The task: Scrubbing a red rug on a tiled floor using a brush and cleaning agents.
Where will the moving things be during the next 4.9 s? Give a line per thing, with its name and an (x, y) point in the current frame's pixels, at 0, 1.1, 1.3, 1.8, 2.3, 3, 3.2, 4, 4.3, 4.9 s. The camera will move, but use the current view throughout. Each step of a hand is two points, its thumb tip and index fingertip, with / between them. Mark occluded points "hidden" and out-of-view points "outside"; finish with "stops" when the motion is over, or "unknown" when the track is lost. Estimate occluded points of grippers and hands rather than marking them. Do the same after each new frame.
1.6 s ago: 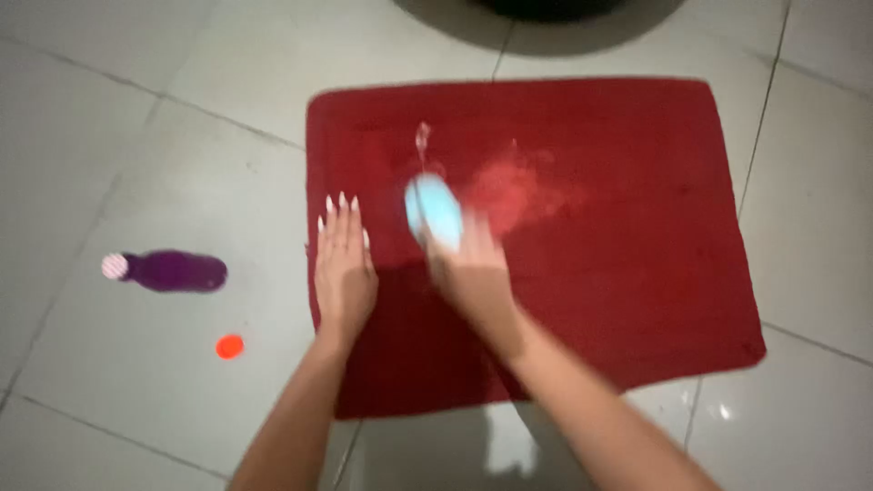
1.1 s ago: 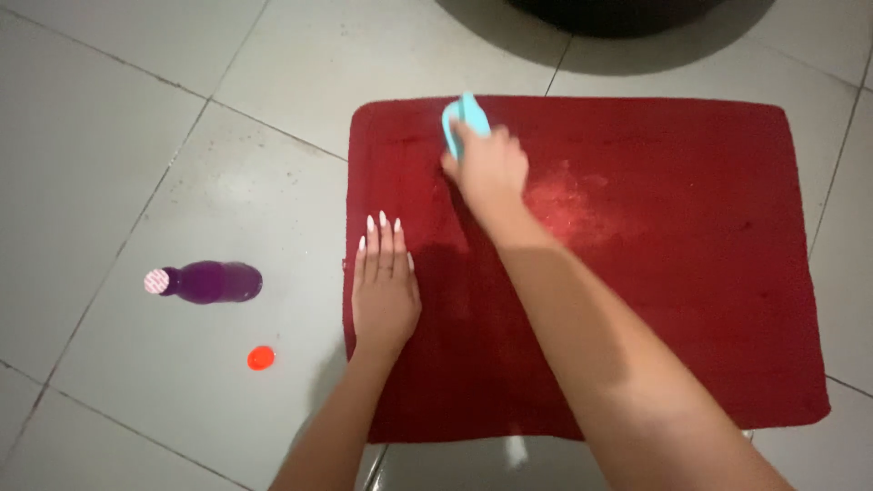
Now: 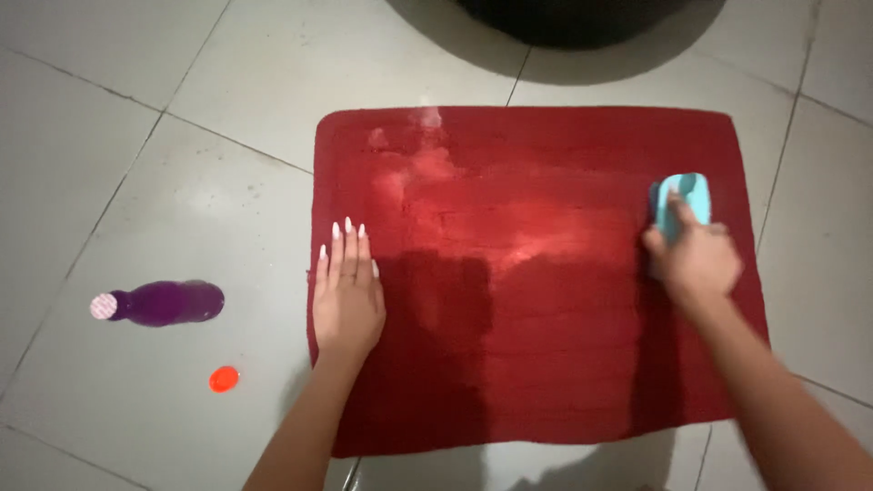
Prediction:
light blue scrub brush: (683, 213) (457, 240) (589, 253) (454, 269) (628, 191) (695, 193) (539, 153) (495, 228) (720, 192) (461, 143)
left hand: (377, 271)/(361, 229) (377, 276)/(364, 231) (377, 269)/(365, 231) (378, 279)/(366, 235) (371, 276)/(357, 228) (378, 273)/(364, 231) (378, 275)/(362, 229) (429, 235)/(406, 193) (391, 239)/(376, 202) (389, 241)/(358, 202)
right hand: (647, 238)/(673, 200) (445, 279)/(447, 228) (568, 284)/(615, 272) (450, 289)/(438, 261) (592, 212)/(611, 191) (651, 216)/(683, 178) (500, 172)/(524, 186) (479, 240)/(491, 228) (685, 210)/(717, 170) (442, 151)/(490, 148)

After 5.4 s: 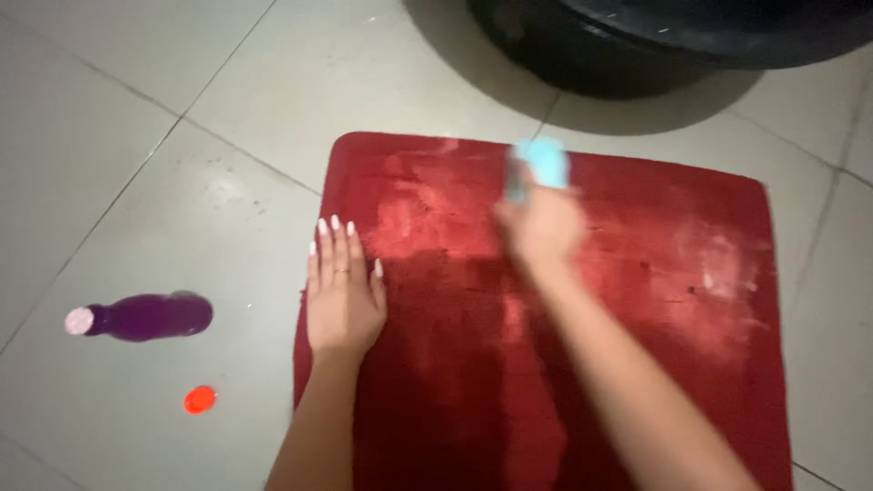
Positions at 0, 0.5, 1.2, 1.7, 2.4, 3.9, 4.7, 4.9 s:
light blue scrub brush: (539, 173) (443, 193) (403, 135) (436, 175) (494, 175) (546, 197) (574, 275) (585, 233)
left hand: (373, 266)/(343, 226) (374, 268)/(337, 229) (378, 268)/(341, 226) (380, 266)/(343, 225) (381, 267)/(345, 226) (379, 268)/(346, 226) (383, 275)/(358, 230) (384, 276)/(362, 230)
right hand: (509, 209)/(522, 161) (443, 227)/(423, 195) (385, 182)/(379, 136) (437, 208)/(417, 175) (482, 203)/(476, 167) (521, 220)/(531, 185) (549, 304)/(563, 263) (559, 254)/(576, 216)

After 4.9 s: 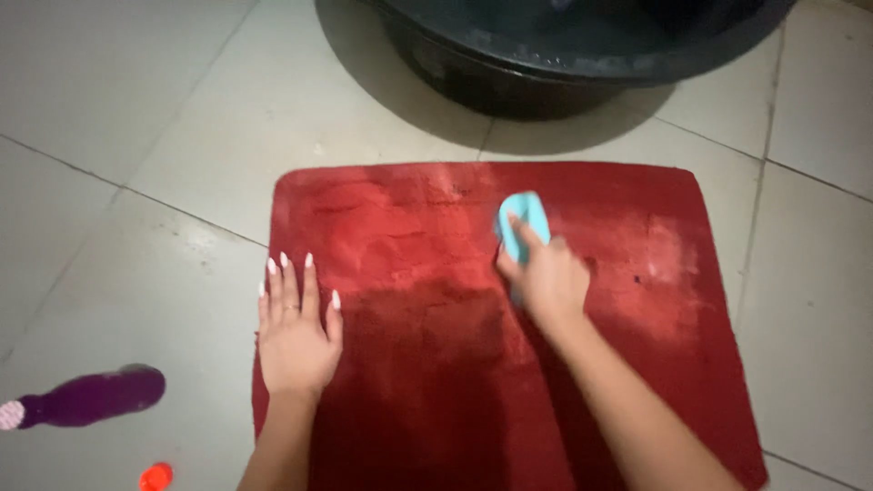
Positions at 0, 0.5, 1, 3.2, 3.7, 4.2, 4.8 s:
light blue scrub brush: (524, 232) (520, 228) (709, 398) hidden hidden hidden outside
left hand: (332, 299)/(305, 256) (340, 303)/(307, 263) (481, 449)/(391, 383) unknown
right hand: (502, 255)/(514, 216) (508, 262)/(505, 218) (701, 458)/(676, 367) unknown

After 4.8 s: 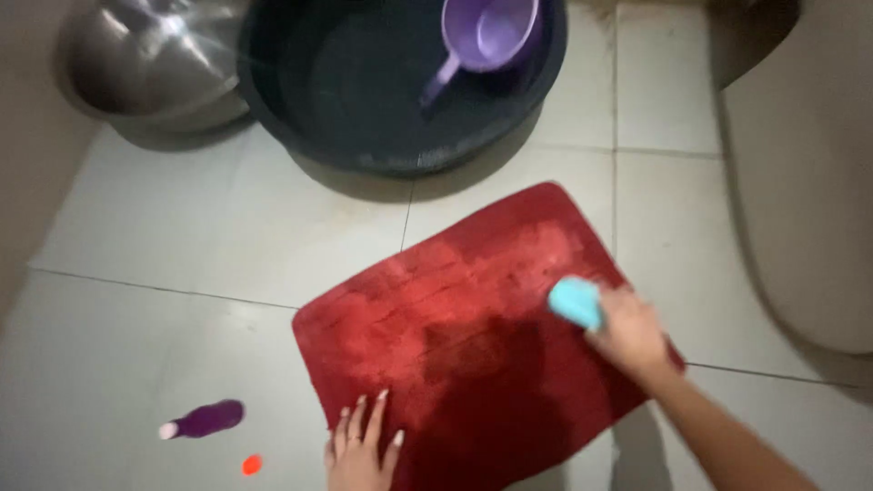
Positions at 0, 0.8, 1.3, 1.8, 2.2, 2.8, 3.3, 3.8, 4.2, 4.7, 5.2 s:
light blue scrub brush: (581, 304) (456, 319) (541, 297) (533, 312) (547, 305) (565, 309) (435, 342) (492, 291) (467, 303) (452, 265) (381, 272)
left hand: (405, 434)/(382, 385) (375, 381)/(351, 355) (417, 365)/(403, 323) (454, 378)/(441, 344) (441, 383)/(425, 350) (364, 390)/(336, 365) (359, 395)/(335, 371) (356, 395)/(333, 371) (355, 395)/(331, 372) (351, 400)/(329, 376) (339, 343)/(309, 327)
right hand: (588, 335)/(597, 303) (479, 332)/(488, 315) (547, 321)/(568, 289) (535, 327)/(541, 300) (535, 323)/(542, 315) (555, 295)/(555, 299) (427, 339)/(418, 333) (495, 286)/(491, 282) (458, 295)/(458, 294) (447, 253)/(447, 259) (366, 261)/(366, 258)

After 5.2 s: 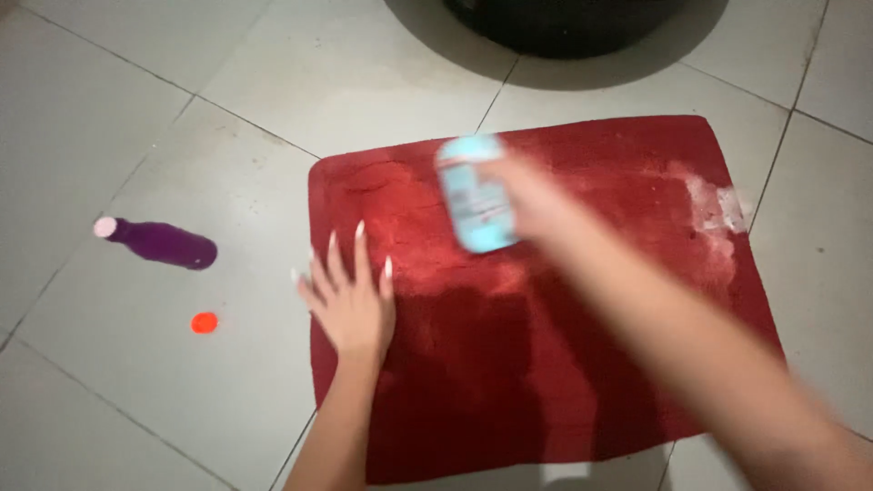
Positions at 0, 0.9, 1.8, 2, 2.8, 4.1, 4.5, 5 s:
light blue scrub brush: (479, 192) (389, 203) (474, 248) (723, 233) (512, 265) (481, 280) (605, 247) (637, 265)
left hand: (388, 272)/(355, 235) (395, 261)/(357, 225) (395, 256)/(363, 220) (393, 254)/(361, 218) (389, 254)/(358, 220) (366, 304)/(355, 260) (370, 307)/(354, 266) (372, 318)/(358, 273)
right hand: (469, 167)/(462, 167) (388, 170)/(379, 168) (479, 232)/(481, 238) (731, 217)/(723, 230) (521, 226)/(511, 242) (470, 303)/(524, 272) (567, 262)/(622, 257) (601, 275)/(658, 275)

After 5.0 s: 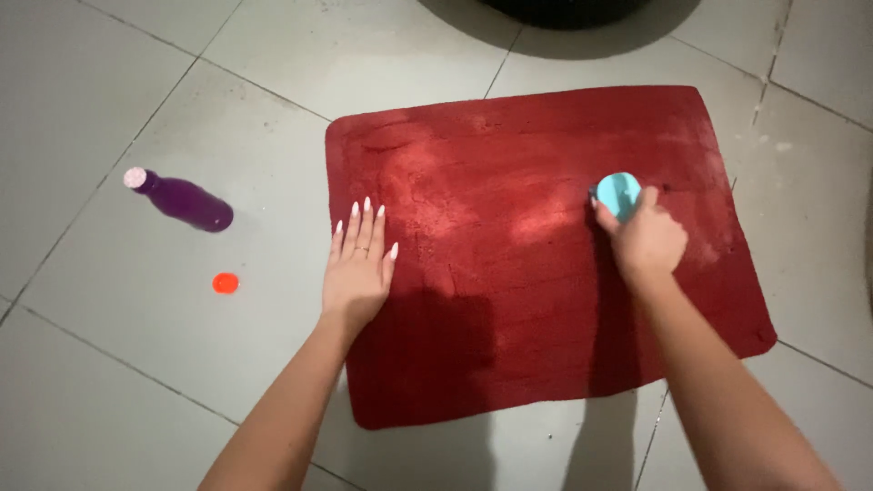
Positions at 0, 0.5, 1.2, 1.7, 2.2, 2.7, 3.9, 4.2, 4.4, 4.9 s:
light blue scrub brush: (619, 202) (500, 303) (508, 266) (402, 193) (375, 187) (423, 290) (448, 299) (430, 146) (433, 95) (497, 304)
left hand: (391, 250)/(378, 209) (394, 255)/(381, 215) (402, 294)/(373, 259) (399, 303)/(366, 270) (393, 316)/(361, 282) (398, 318)/(366, 284) (391, 229)/(376, 192) (395, 221)/(378, 183) (395, 218)/(378, 179) (388, 227)/(373, 188)
right hand: (589, 213)/(637, 211) (535, 299)/(534, 289) (491, 260)/(500, 233) (385, 197)/(401, 182) (354, 193)/(369, 173) (405, 299)/(431, 280) (426, 309)/(442, 278) (412, 146)/(439, 132) (407, 91)/(439, 84) (471, 324)/(473, 285)

